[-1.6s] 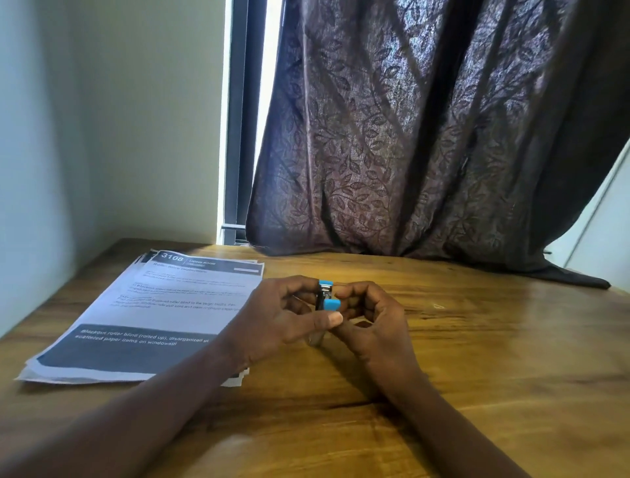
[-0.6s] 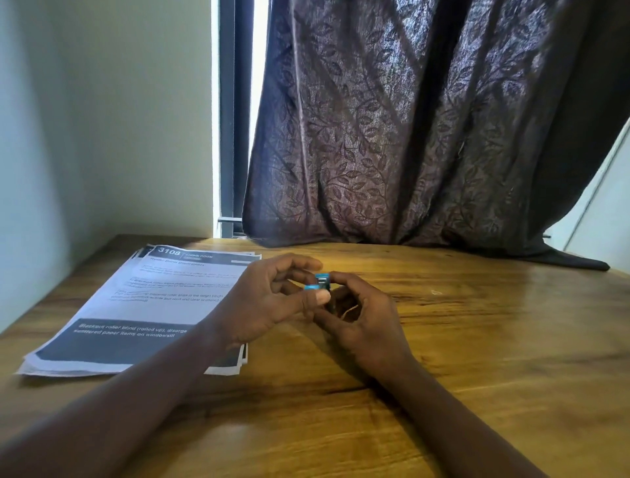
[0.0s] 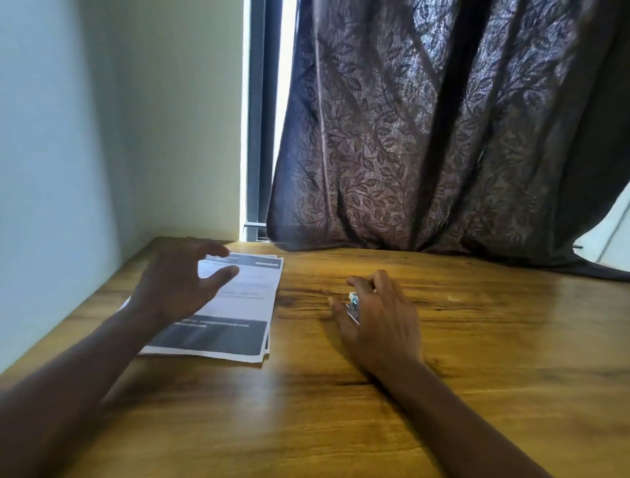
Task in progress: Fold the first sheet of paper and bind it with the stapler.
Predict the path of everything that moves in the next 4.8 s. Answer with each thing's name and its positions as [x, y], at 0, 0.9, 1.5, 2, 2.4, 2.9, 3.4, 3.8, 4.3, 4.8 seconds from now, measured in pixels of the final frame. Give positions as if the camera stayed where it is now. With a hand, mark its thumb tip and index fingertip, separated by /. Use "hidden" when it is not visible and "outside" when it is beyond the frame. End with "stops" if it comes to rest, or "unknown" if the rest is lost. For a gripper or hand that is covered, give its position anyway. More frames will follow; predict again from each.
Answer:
small metal stapler with blue tips: [352, 311] [368, 324] stops
printed sheet numbered 3108: [231, 304] [227, 283] [238, 280] [263, 283] [281, 239] [292, 270] [281, 306] [290, 323] [278, 337] [269, 346]
left hand: [236, 270]/[227, 256] [203, 276]/[179, 258] [183, 248]/[182, 234] [221, 255]/[213, 224] [220, 236]/[216, 231] [213, 259]/[214, 265] [231, 254]/[229, 235] [243, 282]/[249, 266] [251, 289]/[258, 282] [259, 306]/[257, 287]
right hand: [333, 298]/[350, 278] [272, 266]/[276, 262] [294, 252]/[304, 236] [314, 258]/[318, 241] [341, 240]/[346, 231] [342, 252]/[352, 247] [328, 266]/[318, 257] [324, 274]/[311, 268] [298, 301]/[294, 288] [283, 318]/[279, 301]

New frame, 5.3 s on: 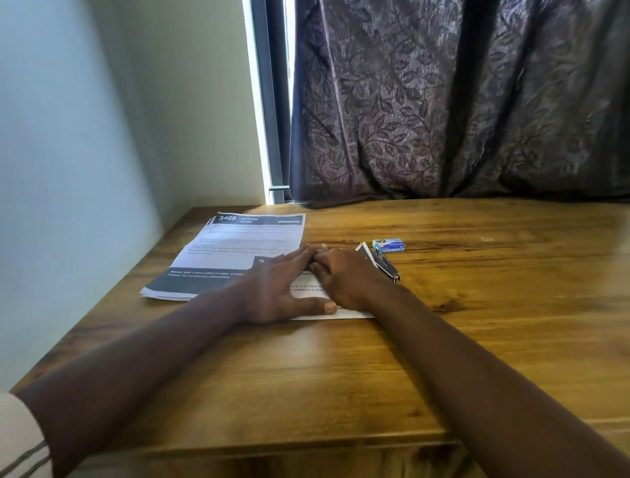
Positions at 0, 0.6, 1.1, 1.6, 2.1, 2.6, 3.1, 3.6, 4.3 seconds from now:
small metal stapler with blue tips: [385, 266] [385, 266] [385, 266] [385, 266] [385, 266] [384, 260] [384, 255] [378, 251] [376, 247]
printed sheet numbered 3108: [308, 288] [311, 285] [298, 288] [297, 288] [301, 298] [421, 297] [478, 293] [458, 296] [462, 297]
left hand: [334, 304]/[325, 244] [322, 302]/[305, 251] [297, 283]/[269, 251] [295, 275]/[270, 225] [270, 243]/[277, 238] [333, 236]/[338, 226] [412, 260]/[375, 233] [378, 261]/[378, 250] [386, 263]/[385, 249]
right hand: [308, 264]/[303, 257] [316, 284]/[327, 252] [306, 274]/[330, 254] [299, 252]/[317, 249] [301, 255]/[307, 244] [374, 235]/[380, 240] [446, 233]/[447, 239] [418, 240]/[423, 246] [417, 240]/[422, 247]

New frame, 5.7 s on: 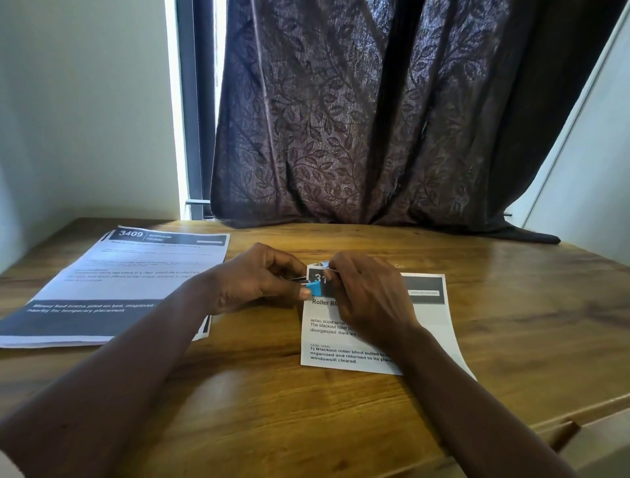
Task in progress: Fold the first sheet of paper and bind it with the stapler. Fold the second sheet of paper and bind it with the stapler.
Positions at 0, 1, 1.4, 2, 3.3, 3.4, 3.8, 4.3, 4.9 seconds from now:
small metal stapler with blue tips: [306, 285] [310, 284] [278, 277] hidden [277, 300] stops
printed sheet numbered 3108: [379, 323] [381, 323] [378, 322] [374, 325] [373, 248] [371, 248] [364, 249] [376, 251] [376, 251]
printed sheet numbered 3409: [128, 283] [128, 283] [128, 283] [128, 283] [128, 283] [128, 283] [128, 283] [128, 283] [161, 282]
left hand: [306, 294]/[311, 284] [313, 293]/[311, 289] [289, 288]/[277, 273] [339, 289]/[332, 291] [323, 305]/[300, 265] [323, 305]/[302, 266] [325, 303]/[306, 267] [175, 236]/[151, 222] [97, 249]/[66, 241]
right hand: [329, 274]/[333, 274] [329, 270]/[334, 275] [334, 266]/[337, 272] [340, 262]/[347, 258] [409, 239]/[415, 243] [406, 241]/[414, 244] [390, 233]/[394, 225] [271, 277]/[273, 262] [197, 271]/[205, 266]

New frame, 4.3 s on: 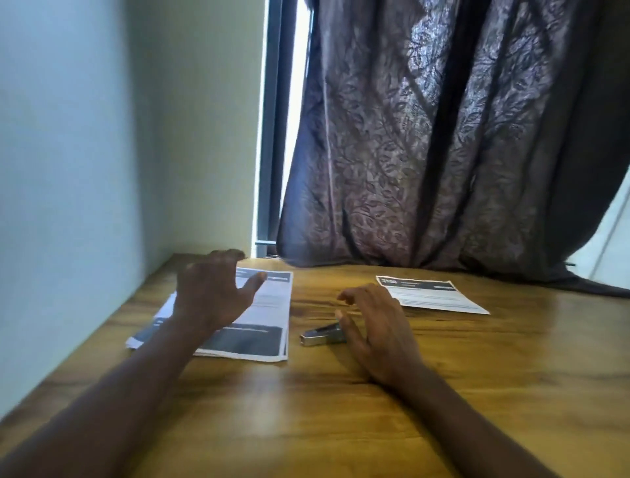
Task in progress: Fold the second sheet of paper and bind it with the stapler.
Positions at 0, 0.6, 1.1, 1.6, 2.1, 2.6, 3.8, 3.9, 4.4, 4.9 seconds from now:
printed sheet numbered 3409: [241, 313] [235, 310] [223, 311] [232, 271] [259, 271] [272, 233] [274, 288] [278, 295] [281, 318] [233, 334]
left hand: [264, 273]/[243, 260] [201, 280]/[178, 272] [193, 269]/[178, 276] [172, 222]/[161, 199] [206, 245]/[217, 238] [226, 255]/[235, 254] [235, 270]/[223, 236] [238, 273]/[230, 236] [241, 278]/[244, 269] [206, 285]/[212, 281]
right hand: [341, 312]/[341, 299] [273, 303]/[278, 299] [274, 303]/[281, 294] [294, 261]/[303, 252] [348, 241]/[317, 261] [341, 238]/[327, 246] [319, 257]/[322, 244] [319, 262]/[324, 241] [313, 277]/[310, 271] [274, 300]/[266, 298]

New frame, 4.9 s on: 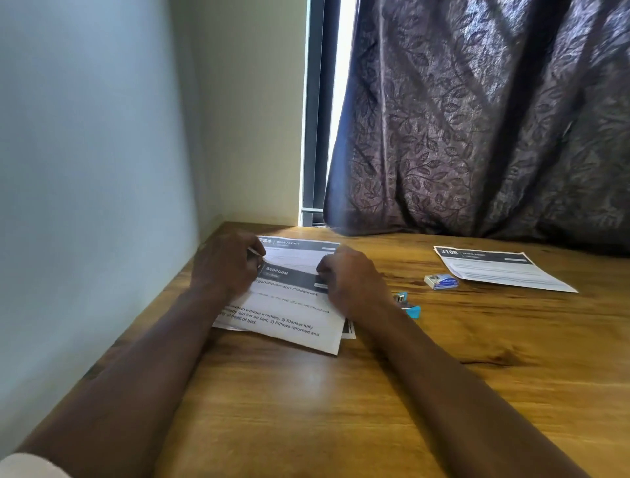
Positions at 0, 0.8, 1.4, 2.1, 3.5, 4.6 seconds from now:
small metal stapler with blue tips: [406, 306] [406, 306] [406, 306] hidden [400, 301] [377, 271]
printed sheet numbered 3409: [285, 305] [300, 314] [301, 309] [312, 278] [506, 312] [469, 311]
left hand: [257, 256]/[262, 251] [326, 296]/[291, 283] [342, 330]/[295, 274] [278, 223]/[279, 210] [410, 307]/[401, 282] [385, 273]/[385, 271]
right hand: [325, 272]/[318, 269] [324, 287]/[319, 274] [325, 283]/[321, 274] [366, 237]/[361, 228] [442, 251]/[445, 251] [408, 255]/[409, 257]

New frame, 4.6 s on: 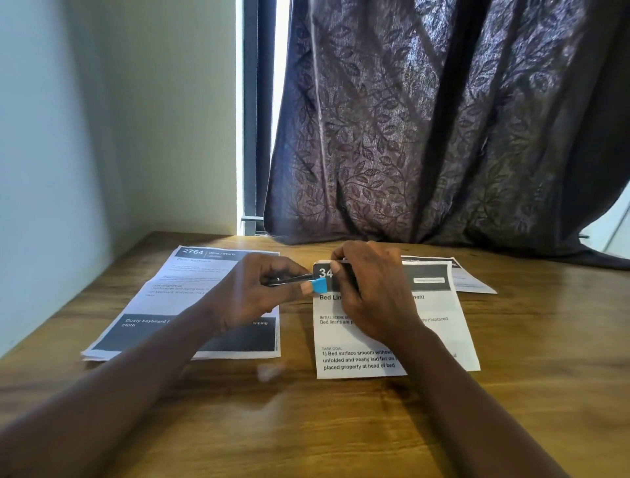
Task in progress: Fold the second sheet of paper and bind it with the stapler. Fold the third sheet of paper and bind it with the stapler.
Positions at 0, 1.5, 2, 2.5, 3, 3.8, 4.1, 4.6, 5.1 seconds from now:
small metal stapler with blue tips: [298, 283] [269, 287] [261, 293] [253, 299] [253, 299] [253, 299] [253, 299] [257, 297] [292, 284]
printed sheet numbered 3409: [394, 319] [389, 322] [392, 318] [406, 253] [440, 229] [424, 272] stops
left hand: [309, 284]/[313, 281] [282, 289]/[276, 278] [318, 294]/[319, 291] [346, 258]/[353, 256] [380, 309]/[350, 263] [375, 306]/[354, 278] [362, 280]/[340, 265] [195, 274]/[161, 261] [201, 281]/[172, 261]
right hand: [335, 264]/[336, 266] [337, 262]/[337, 270] [341, 256]/[341, 262] [484, 252]/[500, 242] [492, 254]/[491, 248] [478, 276]/[486, 275] [399, 271]/[403, 255] [251, 297]/[256, 275] [286, 281]/[291, 261]

